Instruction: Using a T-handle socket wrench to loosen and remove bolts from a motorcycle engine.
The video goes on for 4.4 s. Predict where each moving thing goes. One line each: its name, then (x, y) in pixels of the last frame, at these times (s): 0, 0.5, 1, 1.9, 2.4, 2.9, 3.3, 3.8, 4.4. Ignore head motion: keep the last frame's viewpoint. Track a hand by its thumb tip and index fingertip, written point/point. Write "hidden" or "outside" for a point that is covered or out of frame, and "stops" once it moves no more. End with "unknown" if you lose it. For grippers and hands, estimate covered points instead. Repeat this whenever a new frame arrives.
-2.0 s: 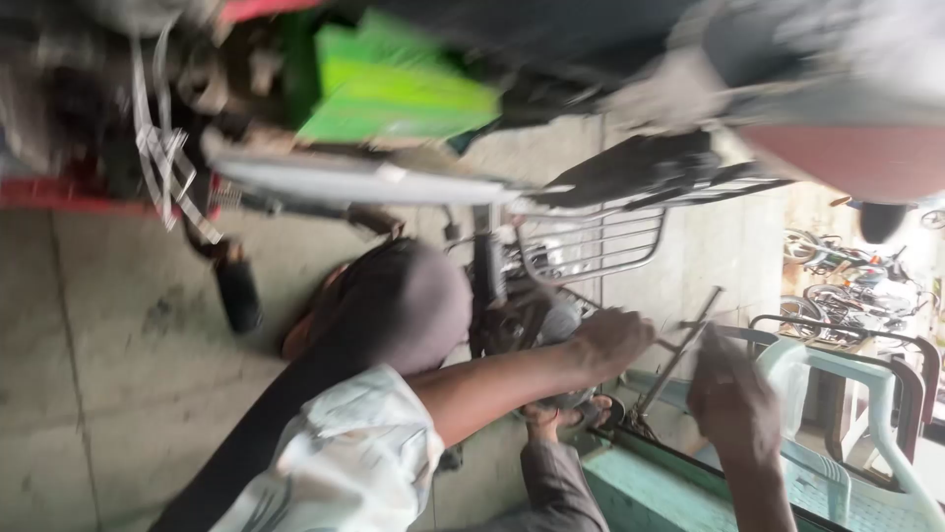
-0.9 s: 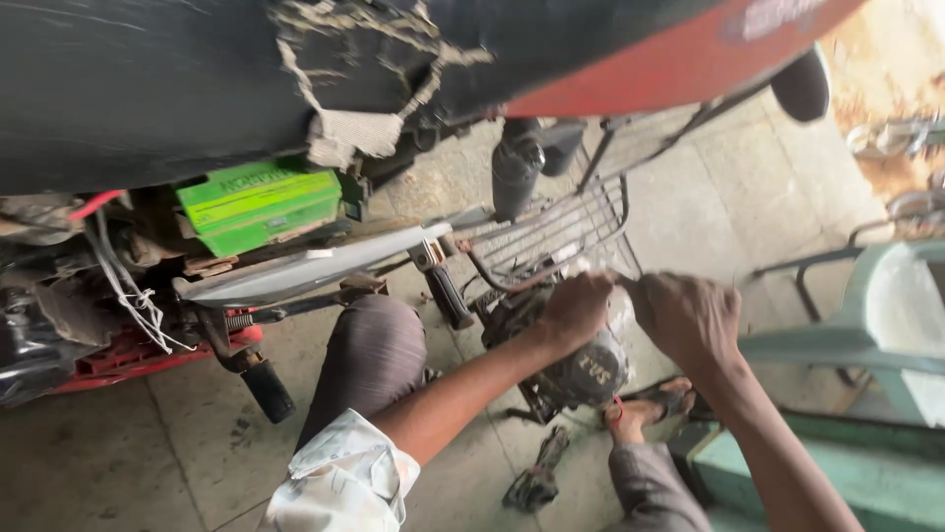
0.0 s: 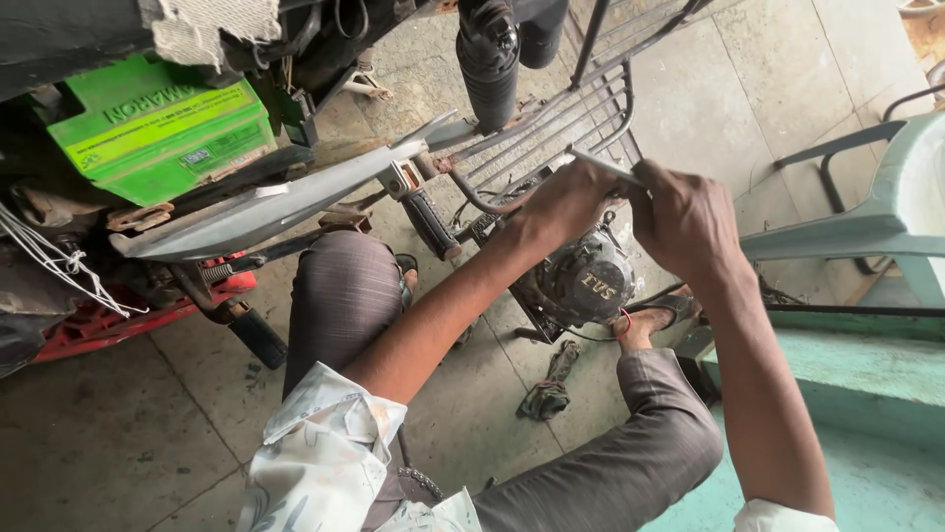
metal T-handle socket wrench: (617, 176) (615, 188) (600, 238) (588, 186) (604, 179) (585, 183) (576, 174) (588, 179) (604, 183)
left hand: (609, 181)/(622, 182) (609, 200)/(607, 187) (589, 225)/(584, 211) (570, 203)/(565, 204) (585, 200)/(576, 207) (577, 195)/(569, 204) (570, 198)/(569, 201) (569, 204)/(564, 210) (565, 201)/(560, 204)
right hand: (633, 185)/(643, 190) (630, 199)/(638, 197) (628, 219)/(636, 214) (605, 195)/(623, 204) (614, 179)/(614, 206) (654, 188)/(602, 170) (610, 214)/(627, 208) (574, 188)/(608, 197) (608, 185)/(623, 191)

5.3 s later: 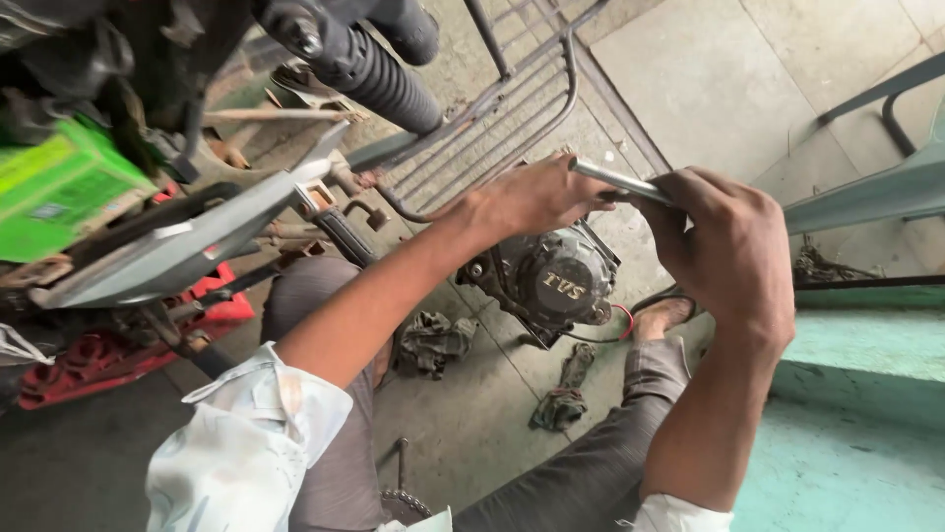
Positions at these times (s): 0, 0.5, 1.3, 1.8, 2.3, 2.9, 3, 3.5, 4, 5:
metal T-handle socket wrench: (628, 192) (621, 192) (621, 221) (614, 220) (610, 238) (621, 266) (626, 266) (637, 250) (639, 251) (644, 270)
left hand: (600, 206)/(619, 179) (606, 206)/(612, 167) (561, 170)/(588, 165) (589, 197)/(606, 183) (576, 214)/(607, 217) (613, 249)/(614, 256) (614, 251)/(614, 256) (612, 255)/(609, 247) (623, 244)/(612, 246) (624, 258)/(623, 256)
right hand: (642, 196)/(654, 197) (642, 181)/(649, 189) (647, 211)/(653, 211) (629, 216)/(637, 213) (621, 242)/(616, 232) (630, 274)/(638, 252) (638, 276)/(648, 265) (651, 281)/(652, 237) (672, 274)/(686, 238) (663, 270)/(677, 292)

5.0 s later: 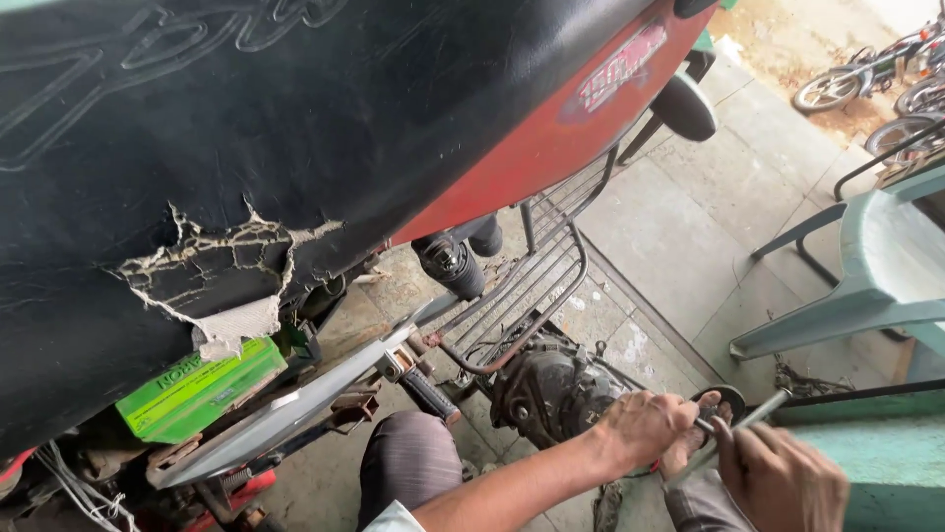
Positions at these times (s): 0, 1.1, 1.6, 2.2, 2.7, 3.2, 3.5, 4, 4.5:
left hand: (679, 414)/(676, 412) (674, 419)/(670, 418) (670, 415)/(669, 410) (662, 413)/(667, 410) (655, 411)/(658, 414) (657, 408)/(659, 415) (652, 405)/(653, 414) (665, 413)/(661, 417) (662, 408)/(653, 414)
right hand: (726, 427)/(743, 446) (709, 438)/(733, 466) (729, 461)/(729, 428) (717, 456)/(723, 422) (703, 408)/(728, 449) (729, 439)/(730, 406) (710, 460)/(711, 412) (703, 432)/(718, 430) (728, 463)/(718, 442)

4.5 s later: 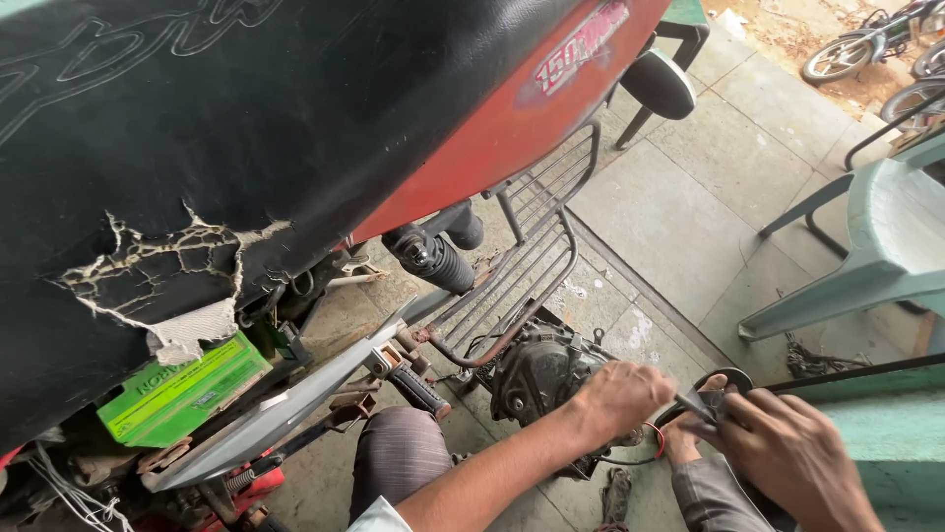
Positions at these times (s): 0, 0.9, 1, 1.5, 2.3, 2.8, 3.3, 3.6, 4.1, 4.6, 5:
metal T-handle socket wrench: (685, 402) (682, 397) (681, 397) (682, 394) (682, 397) (683, 391) (678, 386) (673, 379) (670, 375) (677, 366) (672, 362)
left hand: (651, 384)/(642, 391) (645, 383)/(643, 388) (643, 385)/(644, 386) (643, 384)/(645, 387) (645, 379)/(638, 389) (645, 376)/(640, 383) (642, 372)/(639, 376) (634, 367)/(636, 369) (634, 360)/(643, 363) (640, 350)/(652, 355) (639, 350)/(652, 351)
right hand: (716, 435)/(706, 415) (716, 421)/(709, 397) (716, 427)/(698, 389) (703, 405)/(707, 396) (719, 419)/(701, 385) (704, 409)/(703, 392) (677, 402)/(696, 404) (709, 406)/(693, 372) (695, 393)/(689, 373) (697, 385)/(716, 394) (696, 372)/(683, 361)

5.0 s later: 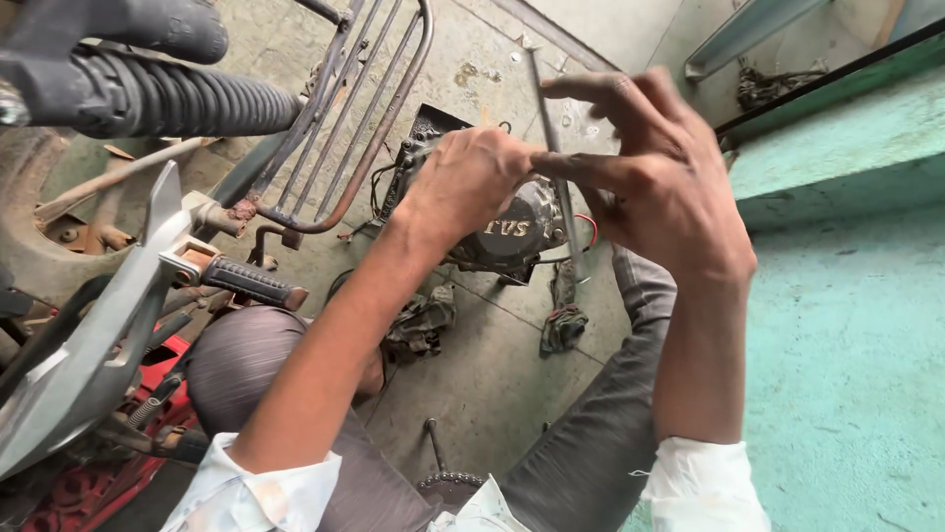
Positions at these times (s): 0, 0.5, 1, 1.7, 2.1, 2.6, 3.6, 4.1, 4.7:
metal T-handle socket wrench: (543, 163) (529, 174) (518, 191) (547, 210) (516, 199) (535, 205) (516, 202) (510, 214) (539, 179)
left hand: (515, 153)/(533, 152) (544, 178)/(521, 190) (528, 179)/(531, 152) (510, 243)/(525, 222) (481, 226)/(476, 204) (510, 234)/(528, 213) (502, 242)/(491, 207) (523, 212)/(571, 190) (543, 175)/(548, 160)
right hand: (559, 172)/(528, 162) (585, 199)/(596, 147) (529, 192)/(532, 169) (646, 181)/(638, 190) (519, 279)/(482, 278) (494, 277)/(481, 263) (522, 197)/(499, 216) (514, 200)/(507, 192) (522, 175)/(524, 163)

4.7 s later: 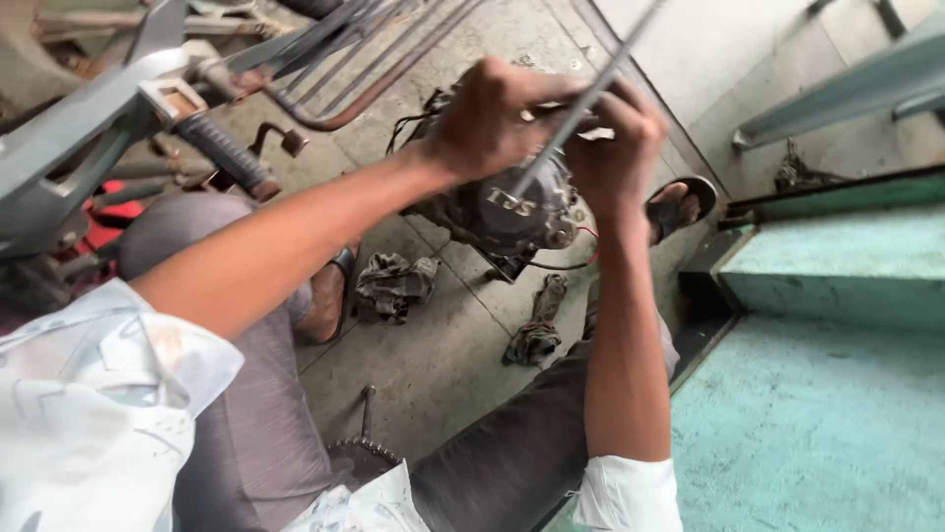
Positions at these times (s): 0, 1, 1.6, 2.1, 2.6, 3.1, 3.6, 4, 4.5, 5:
metal T-handle socket wrench: (579, 111) (575, 110) (576, 111) (559, 127) (572, 131) (562, 134) (547, 117) (559, 138) (565, 156) (560, 139)
left hand: (584, 106)/(595, 91) (551, 115)/(591, 89) (544, 127)/(583, 89) (561, 133)/(589, 103) (560, 119)/(580, 96) (553, 122)/(564, 95) (544, 119)/(561, 87) (554, 140)/(578, 122) (550, 147)/(552, 151) (546, 129)/(569, 113)
right hand: (562, 103)/(568, 89) (542, 138)/(550, 137) (535, 135)/(540, 129) (537, 146)/(539, 136) (556, 124)/(556, 128) (550, 128)/(547, 138) (542, 130)/(548, 149) (530, 139)/(531, 135) (533, 156)/(530, 143) (550, 137)/(543, 126)

